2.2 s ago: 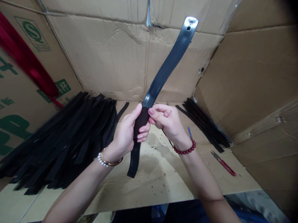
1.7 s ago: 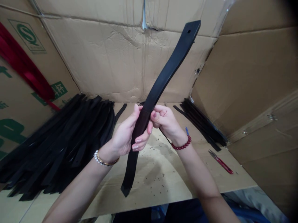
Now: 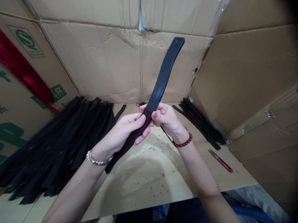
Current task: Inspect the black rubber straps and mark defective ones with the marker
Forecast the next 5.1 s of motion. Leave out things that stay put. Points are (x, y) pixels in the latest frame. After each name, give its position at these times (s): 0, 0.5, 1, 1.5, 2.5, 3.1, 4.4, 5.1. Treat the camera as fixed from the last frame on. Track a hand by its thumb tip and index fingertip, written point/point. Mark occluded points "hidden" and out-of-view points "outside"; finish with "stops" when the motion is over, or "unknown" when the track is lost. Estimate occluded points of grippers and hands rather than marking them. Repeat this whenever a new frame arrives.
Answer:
left hand: (149, 116)/(151, 127) (148, 113)/(151, 125) (147, 113)/(151, 122) (150, 113)/(150, 116) (146, 113)/(156, 127) (156, 129)/(145, 133) (145, 111)/(151, 128) (148, 111)/(151, 120)
right hand: (149, 113)/(143, 110) (149, 112)/(143, 110) (149, 110)/(147, 110) (148, 107)/(156, 113) (153, 110)/(145, 112) (146, 112)/(141, 110) (149, 111)/(148, 113) (150, 109)/(145, 109)

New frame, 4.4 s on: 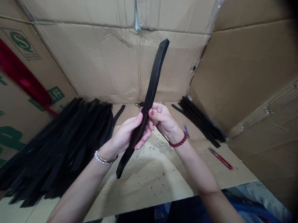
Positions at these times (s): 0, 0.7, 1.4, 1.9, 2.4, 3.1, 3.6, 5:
left hand: (143, 111)/(149, 128) (146, 111)/(150, 120) (149, 113)/(148, 120) (142, 112)/(152, 125) (143, 111)/(151, 124) (145, 113)/(151, 133) (147, 116)/(152, 130) (139, 108)/(151, 130)
right hand: (147, 110)/(146, 113) (148, 109)/(144, 108) (149, 108)/(146, 109) (151, 110)/(142, 111) (146, 110)/(145, 114) (150, 114)/(138, 113) (149, 113)/(139, 111) (149, 114)/(146, 117)

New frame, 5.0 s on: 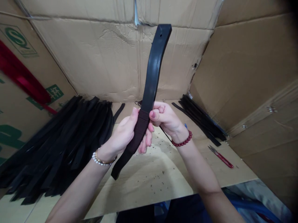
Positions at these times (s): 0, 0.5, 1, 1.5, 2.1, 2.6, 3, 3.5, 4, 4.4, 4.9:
black curved strap with wrapped grip: (144, 118) (145, 114) (146, 114) (146, 116) (137, 114) (136, 117) (139, 119) (143, 109) (142, 110) (145, 118) (146, 117)
thin dark cord: (165, 133) (162, 123) (162, 123) (162, 129) (161, 131) (161, 132) (161, 133) (161, 122) (166, 134) (164, 134) (164, 132)
left hand: (137, 106)/(151, 129) (144, 108)/(151, 120) (143, 107)/(152, 118) (140, 107)/(153, 131) (134, 104)/(144, 123) (133, 105)/(144, 124) (132, 103)/(144, 132) (149, 112)/(147, 119) (148, 112)/(149, 120) (145, 110)/(154, 126) (144, 110)/(152, 127)
right hand: (148, 113)/(145, 115) (148, 105)/(154, 109) (145, 107)/(156, 109) (149, 110)/(149, 112) (137, 108)/(146, 115) (135, 112)/(145, 117) (144, 110)/(137, 114) (148, 105)/(155, 109) (147, 108)/(153, 113) (148, 111)/(150, 113) (149, 113)/(142, 112)

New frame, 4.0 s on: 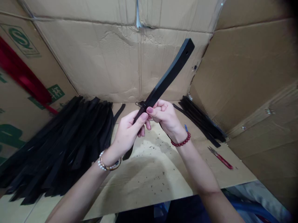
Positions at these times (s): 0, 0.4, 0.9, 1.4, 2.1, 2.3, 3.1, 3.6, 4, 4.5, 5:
black curved strap with wrapped grip: (143, 111) (146, 118) (147, 118) (146, 119) (146, 112) (144, 116) (143, 118) (136, 115) (138, 117) (141, 122) (138, 123)
thin dark cord: (167, 134) (165, 134) (165, 133) (163, 133) (165, 129) (164, 131) (162, 133) (156, 130) (163, 134) (164, 140) (162, 137)
left hand: (149, 113)/(150, 120) (147, 111)/(155, 126) (145, 110)/(153, 128) (146, 113)/(152, 130) (152, 115)/(151, 119) (144, 110)/(151, 123) (138, 104)/(152, 132) (134, 104)/(145, 123) (133, 105)/(144, 130) (135, 107)/(142, 143) (129, 103)/(137, 142)
right hand: (149, 109)/(154, 113) (149, 112)/(151, 113) (150, 114)/(143, 112) (152, 113)/(140, 109) (148, 107)/(151, 112) (150, 108)/(145, 110) (146, 112)/(141, 115) (140, 110)/(146, 117) (144, 112)/(144, 118) (142, 121)/(135, 115) (138, 122)/(134, 117)

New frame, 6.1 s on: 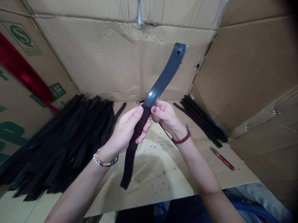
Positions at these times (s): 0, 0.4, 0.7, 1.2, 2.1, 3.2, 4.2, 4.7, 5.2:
black curved strap with wrapped grip: (145, 115) (148, 118) (145, 111) (148, 117) (141, 118) (141, 118) (137, 114) (138, 115) (139, 118)
thin dark cord: (164, 131) (166, 133) (166, 133) (165, 132) (165, 134) (166, 131) (150, 121) (152, 110) (165, 131)
left hand: (145, 107)/(147, 118) (144, 107)/(153, 129) (151, 109)/(152, 116) (145, 107)/(153, 128) (139, 103)/(148, 125) (142, 106)/(149, 115) (139, 106)/(142, 109) (138, 106)/(144, 115) (134, 100)/(147, 125)
right hand: (149, 108)/(146, 110) (153, 117)/(143, 113) (146, 108)/(155, 111) (150, 115)/(144, 114) (145, 108)/(148, 119) (148, 106)/(148, 109) (148, 124)/(146, 127) (155, 110)/(157, 116) (145, 109)/(146, 117)

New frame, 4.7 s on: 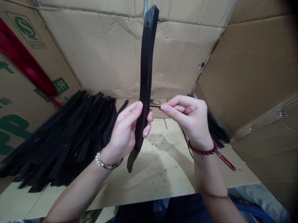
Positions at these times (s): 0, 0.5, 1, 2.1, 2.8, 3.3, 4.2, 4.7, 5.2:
black curved strap with wrapped grip: (144, 111) (144, 115) (147, 113) (144, 126) (153, 133) (170, 181) (159, 171) (160, 174) (161, 176)
thin dark cord: (158, 107) (171, 129) (168, 125) (175, 135) (195, 155) (184, 166) (171, 163) (169, 164) (168, 165)
left hand: (145, 102)/(150, 112) (141, 96)/(153, 122) (150, 105)/(151, 118) (146, 105)/(155, 115) (159, 114)/(163, 127) (175, 159)/(179, 156) (160, 153)/(168, 152) (162, 156)/(170, 154) (164, 158)/(171, 156)
right hand: (161, 106)/(162, 113) (151, 106)/(151, 114) (149, 107)/(151, 106) (150, 104)/(153, 114) (163, 118)/(164, 128) (197, 161)/(191, 155) (172, 169)/(169, 176) (168, 166)/(168, 178) (166, 167)/(164, 172)

